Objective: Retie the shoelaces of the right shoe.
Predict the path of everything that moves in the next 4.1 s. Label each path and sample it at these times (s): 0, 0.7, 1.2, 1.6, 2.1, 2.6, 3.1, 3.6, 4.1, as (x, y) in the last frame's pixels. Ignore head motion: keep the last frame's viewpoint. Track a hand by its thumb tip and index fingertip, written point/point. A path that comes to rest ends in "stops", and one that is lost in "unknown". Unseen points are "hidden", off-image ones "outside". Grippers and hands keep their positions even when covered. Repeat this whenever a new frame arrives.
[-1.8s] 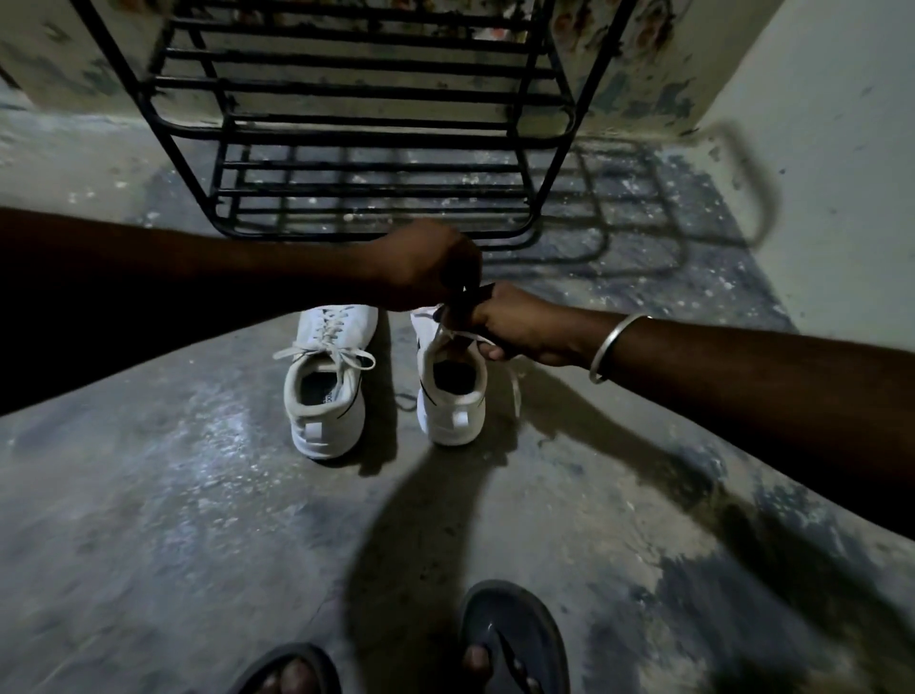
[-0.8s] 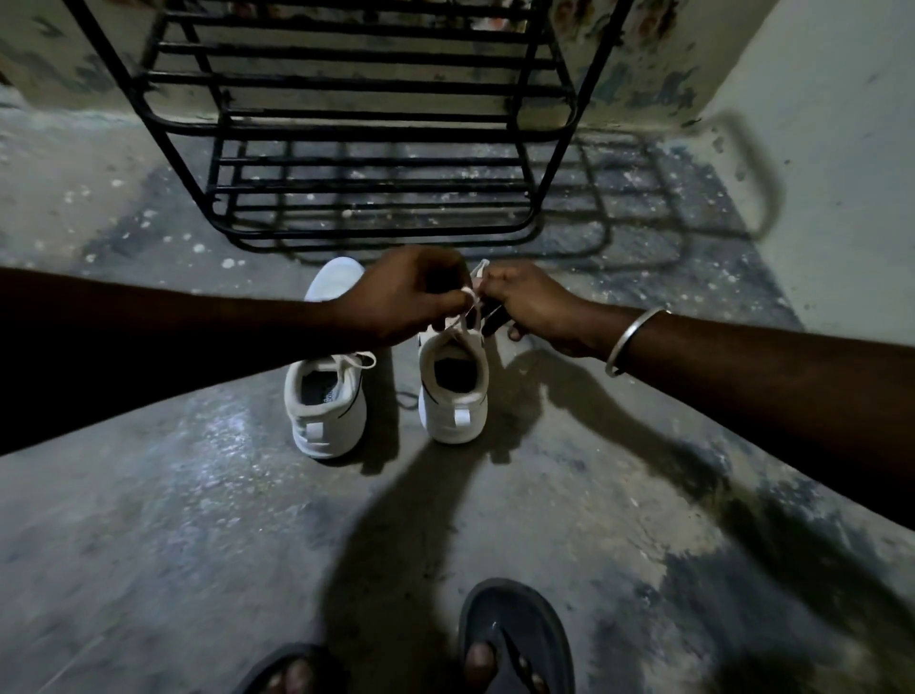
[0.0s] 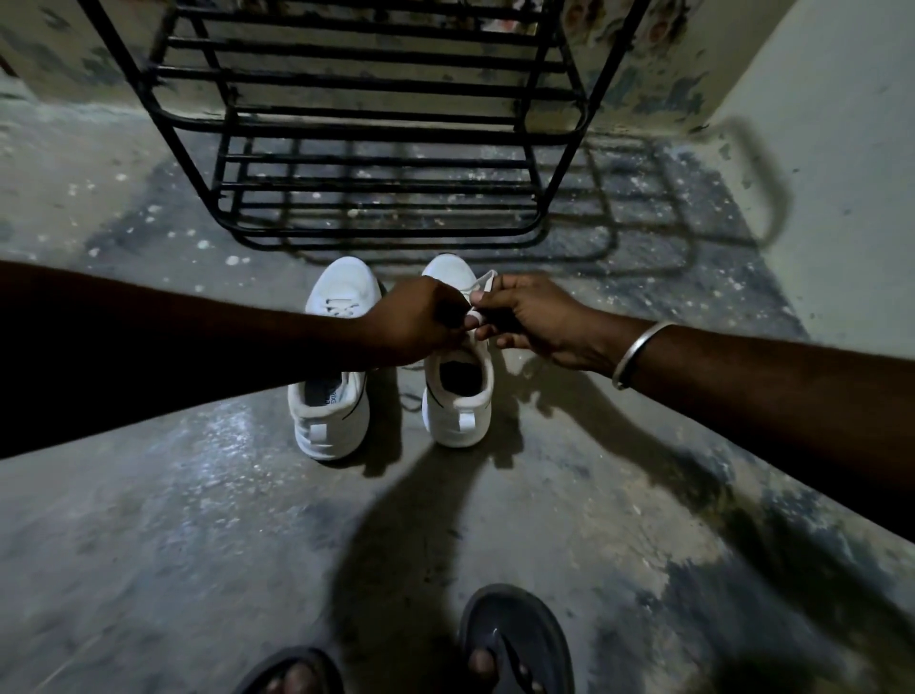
white shoelace: (476, 305) (463, 313) (459, 345) (461, 343) (460, 344) (466, 340) (468, 327) (474, 331) (478, 326)
left hand: (463, 335)/(454, 332) (429, 312)/(437, 314) (394, 348)/(395, 345) (425, 372)/(414, 361) (417, 360)/(394, 360) (434, 377)/(421, 382) (453, 325)/(461, 323) (460, 314)/(467, 319) (472, 310)/(472, 314)
right hand: (472, 297)/(469, 299) (483, 292)/(485, 307) (507, 336)/(522, 346) (499, 368)/(497, 360) (490, 335)/(499, 342) (493, 317)/(499, 325) (484, 313)/(476, 317) (467, 328)/(485, 320) (478, 330)/(484, 329)

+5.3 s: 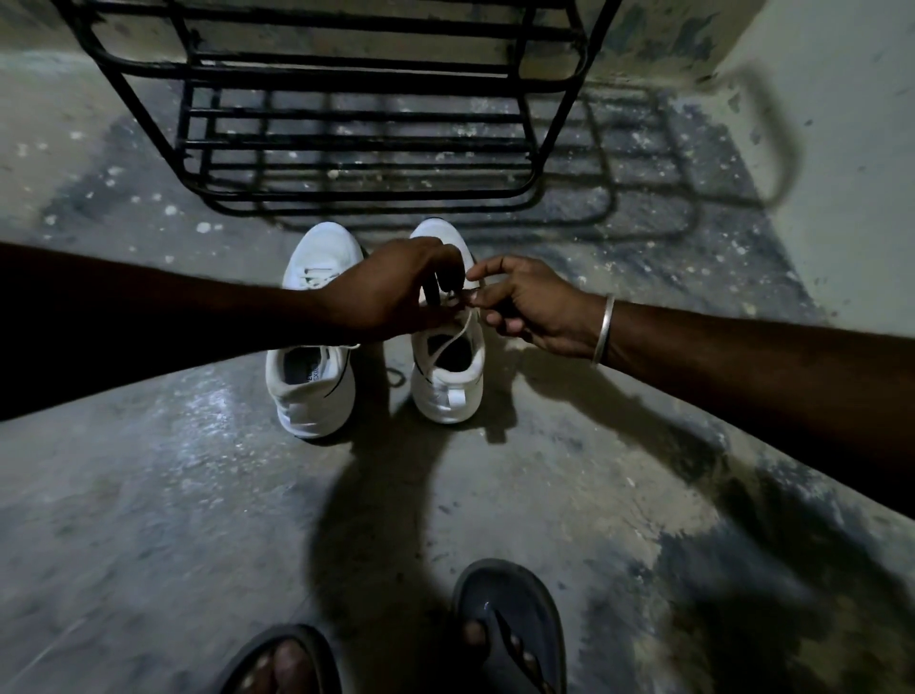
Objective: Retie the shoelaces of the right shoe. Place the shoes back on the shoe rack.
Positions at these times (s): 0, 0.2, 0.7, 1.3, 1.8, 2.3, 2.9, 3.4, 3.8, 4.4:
white sneaker: (315, 343) (315, 343) (315, 343) (315, 343) (314, 336) (320, 329) (317, 323) (288, 238) hidden hidden
white sneaker: (448, 328) (448, 328) (448, 328) (443, 322) (438, 323) (408, 320) (402, 318) (398, 245) outside hidden
white shoelace: (466, 306) (463, 304) (448, 317) (447, 312) (439, 311) (413, 307) (404, 306) (399, 235) outside hidden
left hand: (459, 311)/(453, 292) (452, 298)/(435, 305) (396, 327)/(380, 329) (383, 327)/(385, 286) (329, 370)/(294, 330) (333, 365)/(321, 349) (347, 371)/(346, 344) (321, 294)/(316, 253) outside unknown
right hand: (479, 300)/(471, 278) (477, 297)/(462, 290) (496, 305)/(490, 309) (456, 347)/(454, 350) (461, 355)/(456, 337) (437, 352)/(431, 330) (415, 358)/(401, 340) (423, 296)/(402, 266) outside unknown

